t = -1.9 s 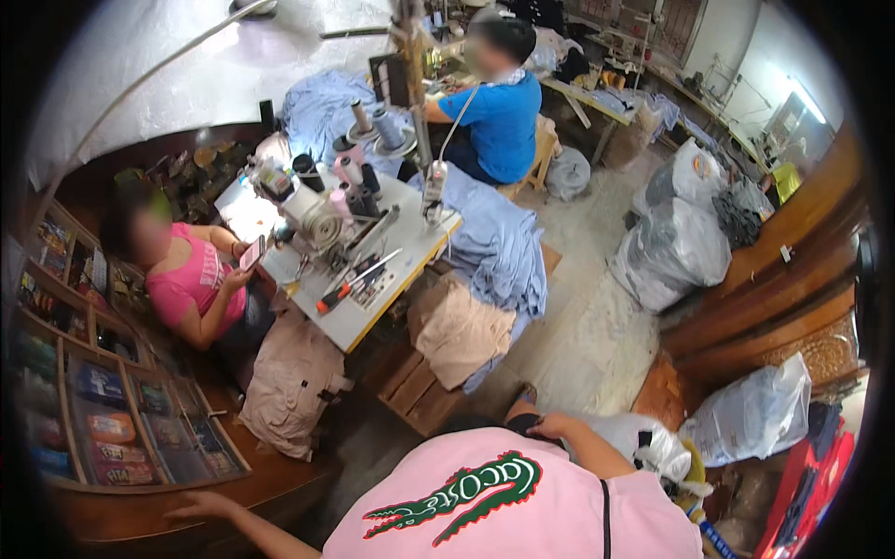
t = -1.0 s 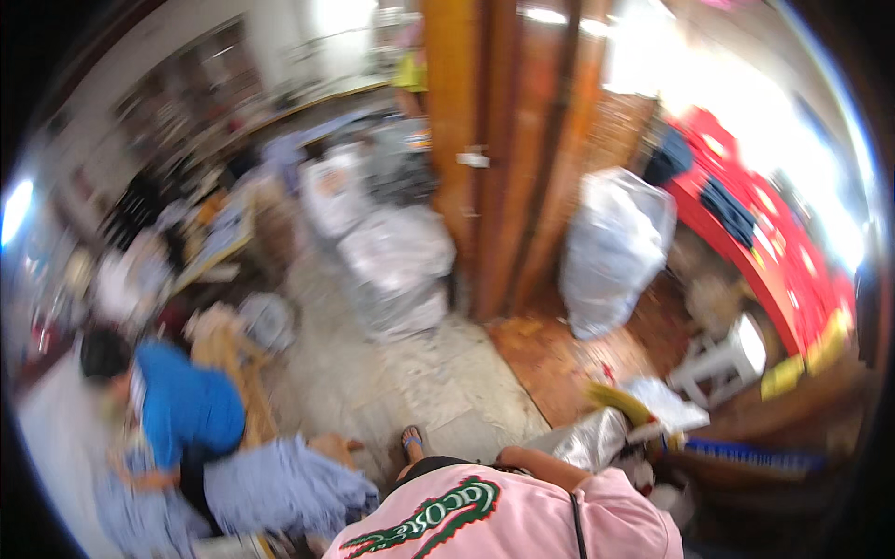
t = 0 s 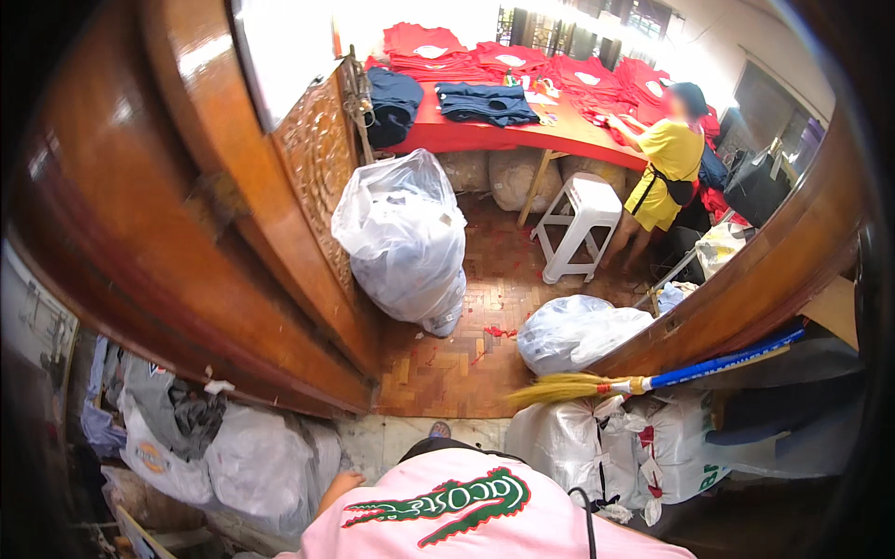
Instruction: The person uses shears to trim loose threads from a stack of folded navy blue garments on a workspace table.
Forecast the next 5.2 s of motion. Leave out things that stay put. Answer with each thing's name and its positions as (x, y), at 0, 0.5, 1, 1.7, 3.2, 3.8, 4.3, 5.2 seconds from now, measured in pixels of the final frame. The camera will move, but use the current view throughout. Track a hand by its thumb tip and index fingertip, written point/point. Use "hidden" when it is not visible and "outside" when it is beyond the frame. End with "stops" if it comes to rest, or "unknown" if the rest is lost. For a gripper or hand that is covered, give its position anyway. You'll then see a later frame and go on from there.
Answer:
left hand: (364, 482)/(363, 476) (365, 386)/(362, 387) (450, 261)/(452, 266) (483, 182)/(480, 185) (443, 108)/(445, 105) (505, 141)/(503, 143) (499, 145)/(495, 152) (545, 137)/(542, 143)
right hand: (559, 508)/(561, 509) (545, 379)/(542, 386) (666, 226)/(647, 219) (583, 82)/(573, 81) (547, 130)/(546, 130) (560, 151)/(562, 157) (557, 149)/(554, 150) (610, 177)/(613, 181)

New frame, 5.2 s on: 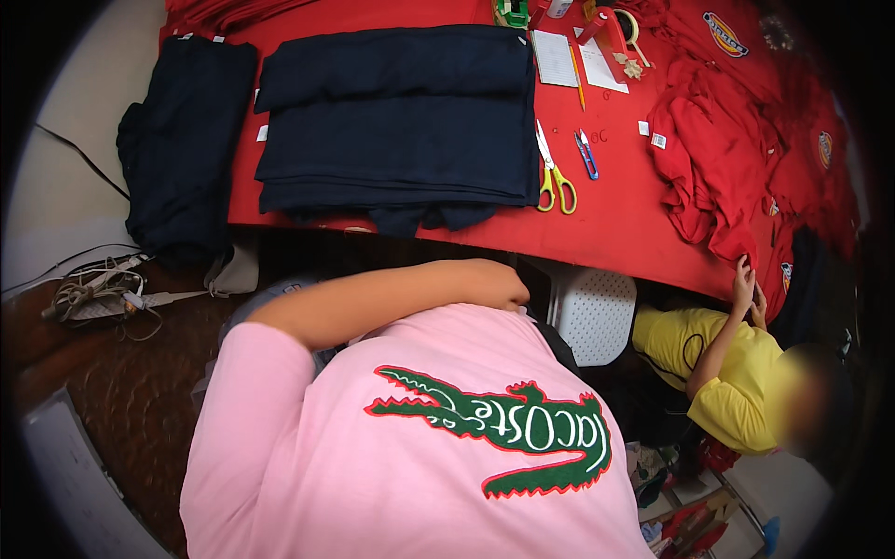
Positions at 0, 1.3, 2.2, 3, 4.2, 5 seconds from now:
left hand: (511, 310)/(504, 305) (359, 354)/(355, 349) (369, 303)/(363, 305) (326, 186)/(326, 175) (337, 295)/(345, 304) (379, 294)/(379, 282)
right hand: (592, 419)/(597, 414) (563, 365)/(564, 361) (560, 309)/(563, 309) (565, 200)/(579, 197) (523, 310)/(532, 307) (496, 297)/(501, 285)

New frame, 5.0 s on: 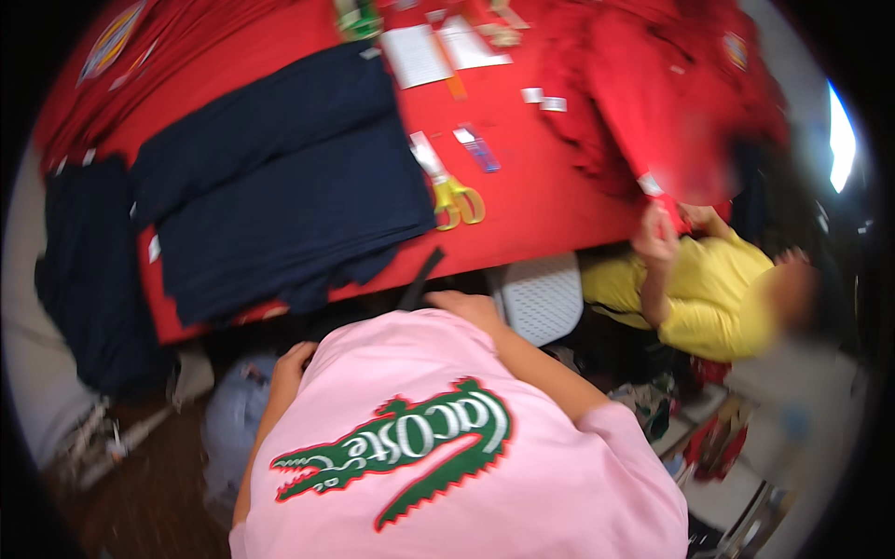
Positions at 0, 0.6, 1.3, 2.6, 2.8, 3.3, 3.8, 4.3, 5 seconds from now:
yellow-handled shears: (446, 184) (446, 184) (446, 184) (446, 184) (446, 184) (446, 184) (438, 179) (447, 189) (380, 175)
left hand: (322, 366)/(319, 353) (302, 355)/(293, 356) (290, 355)/(285, 357) (299, 359)/(311, 356) (312, 384)/(332, 382) (334, 416)/(330, 415) (322, 374)/(315, 373) (318, 252)/(314, 245) (277, 228)/(267, 216)
right hand: (432, 325)/(433, 310) (434, 319)/(429, 307) (484, 402)/(469, 386) (497, 274)/(497, 285) (500, 281)/(502, 285) (454, 315)/(451, 311) (454, 202)/(466, 195) (462, 211)/(471, 206) (392, 212)/(391, 207)

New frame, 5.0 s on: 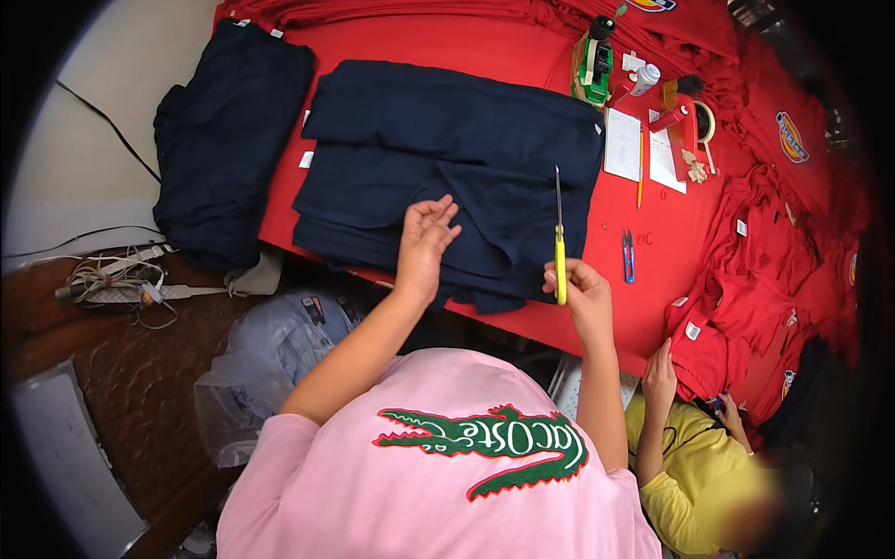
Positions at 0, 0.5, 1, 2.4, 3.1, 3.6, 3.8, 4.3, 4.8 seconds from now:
yellow-handled shears: (559, 240) (535, 229) (532, 259) (540, 220) (489, 222) (428, 213) (430, 214) (433, 218) (415, 214)
navy blue garment: (447, 198) (448, 190) (439, 186) (431, 196) (435, 190) (434, 183) stops
left hand: (443, 220)/(439, 202) (488, 222)/(481, 186) (472, 224)/(463, 191) (496, 270)/(461, 226) (399, 217)/(370, 183) (388, 210)/(355, 170) stops
right hand: (549, 275)/(549, 269) (529, 268)/(530, 261) (544, 294)/(556, 275) (516, 261)/(527, 258) (502, 256)/(515, 239) (444, 246)/(460, 221) (445, 251)/(461, 221) (451, 247)/(466, 231) (432, 246)/(450, 225)

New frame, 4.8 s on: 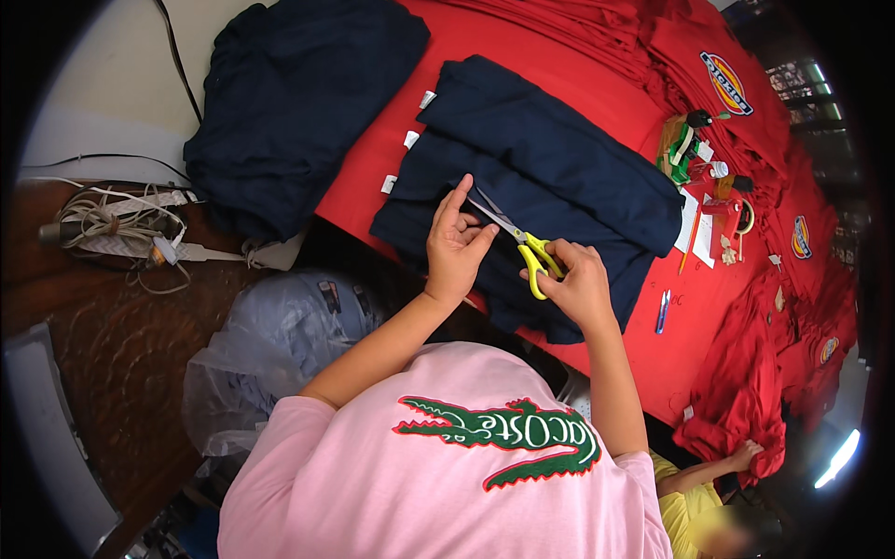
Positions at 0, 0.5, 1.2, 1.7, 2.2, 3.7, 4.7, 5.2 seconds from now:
yellow-handled shears: (524, 240) (518, 239) (503, 228) (493, 227) (485, 218) (541, 217) (512, 203) (500, 197)
left hand: (493, 228)/(469, 176) (483, 222)/(456, 174) (470, 210)/(441, 161) (449, 204)/(417, 160) (448, 206)/(408, 158) (458, 208)/(411, 152) (465, 186)/(419, 136) (471, 195)/(402, 138)
right hand: (531, 274)/(551, 258) (522, 273)/(539, 259) (508, 260)/(528, 249) (500, 256)/(516, 246) (492, 250)/(506, 240) (531, 250)/(550, 247) (520, 237)/(539, 219) (512, 234)/(531, 210)

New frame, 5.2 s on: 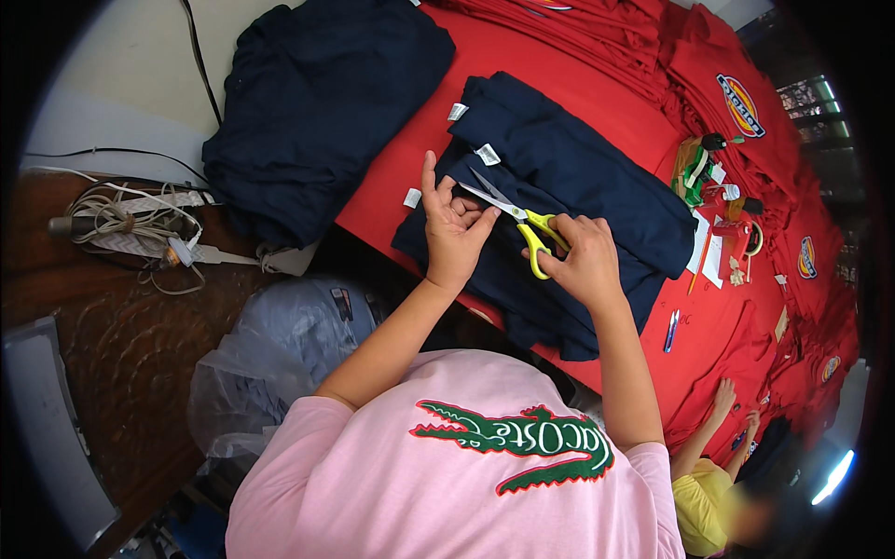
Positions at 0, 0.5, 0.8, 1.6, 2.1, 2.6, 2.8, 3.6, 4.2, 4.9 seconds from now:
yellow-handled shears: (523, 217) (525, 220) (532, 228) (611, 229) (629, 315) (660, 347) (652, 336) (645, 322) (730, 290) (666, 334)
navy blue garment: (541, 207) (541, 209) (544, 213) (533, 216) (536, 239) (530, 245) (523, 246) (518, 241) (589, 165) (589, 165)
left hand: (495, 213)/(430, 153) (497, 216)/(431, 154) (500, 222)/(433, 156) (459, 217)/(398, 181) (431, 193)/(435, 165) (401, 218)/(398, 207) (389, 223)/(390, 208) (379, 204)/(384, 213) (553, 189)/(556, 174) (559, 322)/(559, 316)
right hand: (534, 253)/(553, 230) (536, 253)/(553, 237) (539, 259)/(555, 249) (593, 244)/(593, 258) (604, 326)/(635, 322) (641, 353)/(650, 352) (630, 342)/(636, 343) (626, 337)/(633, 336) (706, 293)/(706, 287) (650, 350)/(650, 346)

